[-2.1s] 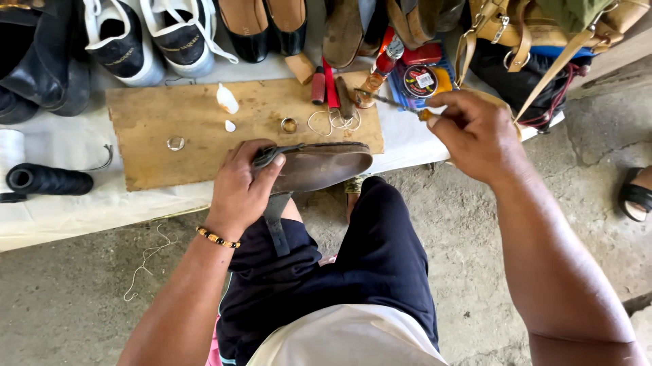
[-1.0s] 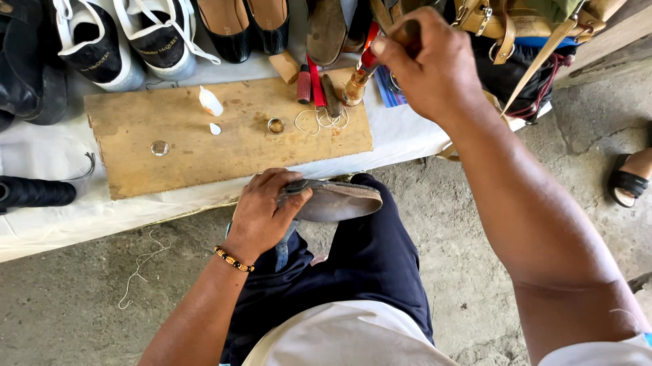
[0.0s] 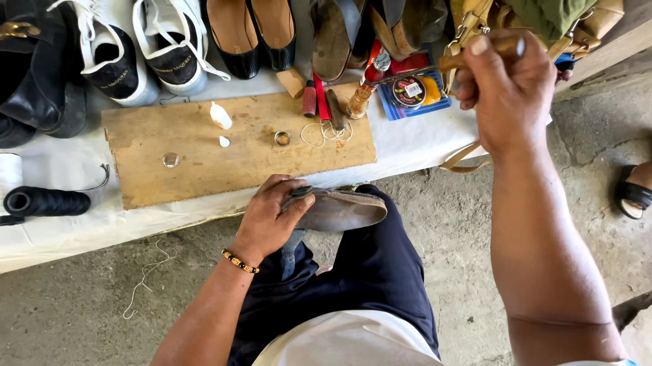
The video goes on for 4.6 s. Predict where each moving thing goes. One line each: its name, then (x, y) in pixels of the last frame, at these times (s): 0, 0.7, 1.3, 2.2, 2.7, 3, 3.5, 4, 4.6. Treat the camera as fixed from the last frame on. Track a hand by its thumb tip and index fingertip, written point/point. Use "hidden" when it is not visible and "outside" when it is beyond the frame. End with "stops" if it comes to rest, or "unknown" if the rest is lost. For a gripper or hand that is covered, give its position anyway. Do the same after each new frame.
screwdriver with amber handle: (443, 64) (486, 73) (379, 205) (368, 205) (368, 204) (362, 204) (355, 205) (355, 210) (363, 205)
left hand: (309, 198)/(304, 184) (306, 185)/(297, 203) (307, 179)/(299, 195) (304, 176)/(293, 201) stops
right hand: (466, 42)/(467, 50) (526, 88)/(500, 87) (399, 212)/(390, 199) (379, 208)/(375, 199) (381, 207)/(378, 199) (375, 209)/(371, 200) (369, 218)/(362, 205) (369, 222)/(360, 210) (378, 216)/(372, 207)

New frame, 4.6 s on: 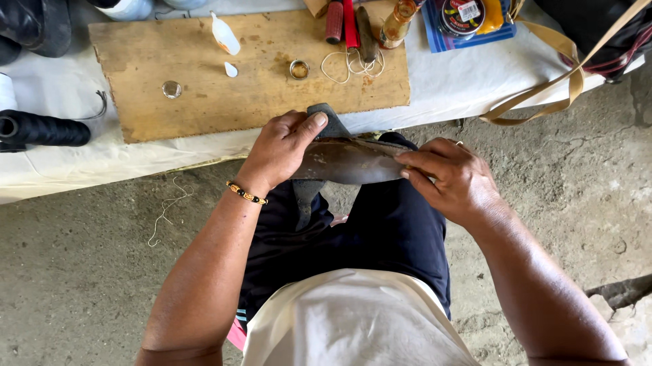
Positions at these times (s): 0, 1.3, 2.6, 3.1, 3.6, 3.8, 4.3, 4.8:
screwdriver with amber handle: (389, 157) (406, 154) (400, 152) (401, 149) (386, 143) (400, 151) (381, 149) (392, 148)
right hand: (406, 170)/(400, 159) (418, 161)/(413, 150) (411, 164)/(407, 153) (411, 149)/(402, 139) (399, 151)/(390, 144) (409, 155)/(401, 146) (393, 164)/(387, 151) (402, 156)/(398, 142)

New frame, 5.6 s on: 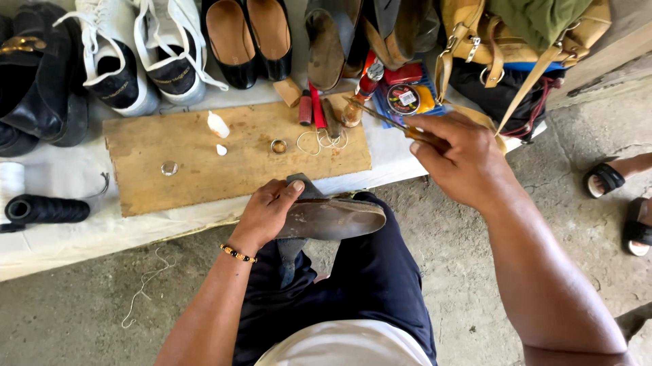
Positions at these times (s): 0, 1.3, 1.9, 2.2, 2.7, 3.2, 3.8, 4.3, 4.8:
screwdriver with amber handle: (403, 129) (360, 76) (409, 71) (435, 78) (418, 157) (365, 213) (370, 210) (374, 200) (373, 196)
left hand: (294, 181)/(294, 187) (292, 181)/(290, 190) (298, 182)/(281, 207) (298, 184)/(281, 208) (295, 177)/(291, 186) (298, 181)/(295, 197) (299, 181)/(291, 204) stops
right hand: (415, 145)/(406, 123) (359, 87)/(355, 64) (416, 66)/(427, 41) (432, 79)/(443, 63) (442, 170)/(444, 170) (371, 225)/(372, 207) (377, 215)/(373, 205) (379, 203)/(377, 194) (381, 201)/(378, 193)

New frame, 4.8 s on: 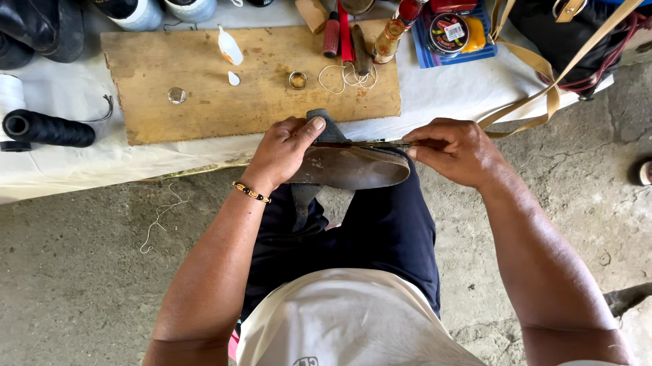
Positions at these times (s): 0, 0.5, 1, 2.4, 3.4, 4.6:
screwdriver with amber handle: (401, 143) (400, 150) (402, 151) (375, 147) (393, 165) (395, 174)
right hand: (409, 150)/(407, 140) (405, 160)/(403, 147) (407, 155)/(403, 145) (381, 152)/(378, 141) (401, 178)/(397, 162) (408, 177)/(402, 166)

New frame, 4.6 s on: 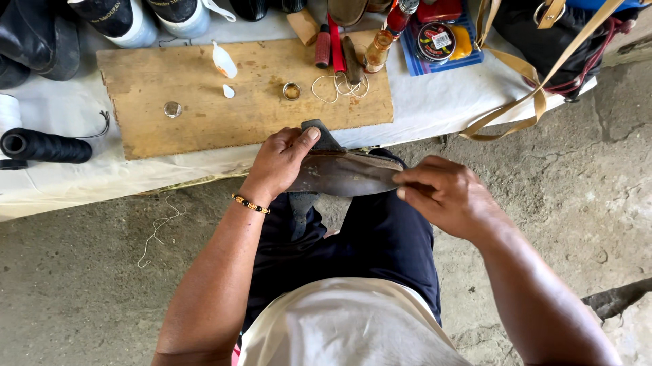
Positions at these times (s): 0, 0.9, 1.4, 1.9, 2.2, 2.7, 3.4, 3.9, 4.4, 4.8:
screwdriver with amber handle: (390, 181) (431, 3) outside (397, 10) (442, 3) (526, 4) (459, 129) (409, 165) stops
left hand: (313, 131)/(308, 151) (313, 130)/(289, 155) (313, 132)/(293, 157) (307, 129)/(301, 136) (309, 128)/(305, 137) (312, 127)/(302, 129) (311, 123)/(307, 130) (314, 126)/(315, 136) stops
right hand: (404, 184)/(397, 173) outside outside (386, 20)/outside (435, 8)/outside outside (481, 144)/(472, 117) (417, 177)/(415, 163) (409, 178)/(412, 164) (408, 169)/(410, 157)

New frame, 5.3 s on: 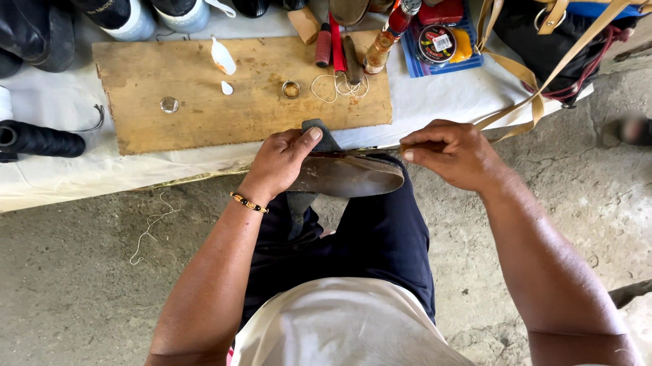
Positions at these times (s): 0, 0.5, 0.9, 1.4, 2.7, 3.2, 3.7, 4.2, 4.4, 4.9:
brown sandal with dark straps: (338, 175) (338, 175) (338, 175) (335, 174) (338, 174) (336, 173) (335, 137) (335, 72) (329, 67) (322, 69)
screwdriver with amber handle: (399, 147) (390, 169) (391, 176) (371, 158) (401, 160) (421, 158) (424, 157) (404, 169) (407, 168) (411, 168)
left hand: (314, 131)/(313, 148) (315, 130)/(314, 147) (315, 131)/(313, 147) (315, 128)/(312, 151) (315, 131)/(307, 154) (313, 124)/(314, 135) (259, 104)/(278, 110) (209, 83)/(249, 72) (205, 76)/(247, 68) (205, 77)/(234, 98)
right hand: (405, 154)/(407, 143) (398, 177)/(396, 162) (398, 184)/(397, 166) (382, 166)/(373, 152) (403, 165)/(405, 151) (425, 168)/(425, 150) (433, 182)/(425, 155) (413, 186)/(398, 168) (413, 188)/(401, 171) (417, 186)/(407, 170)

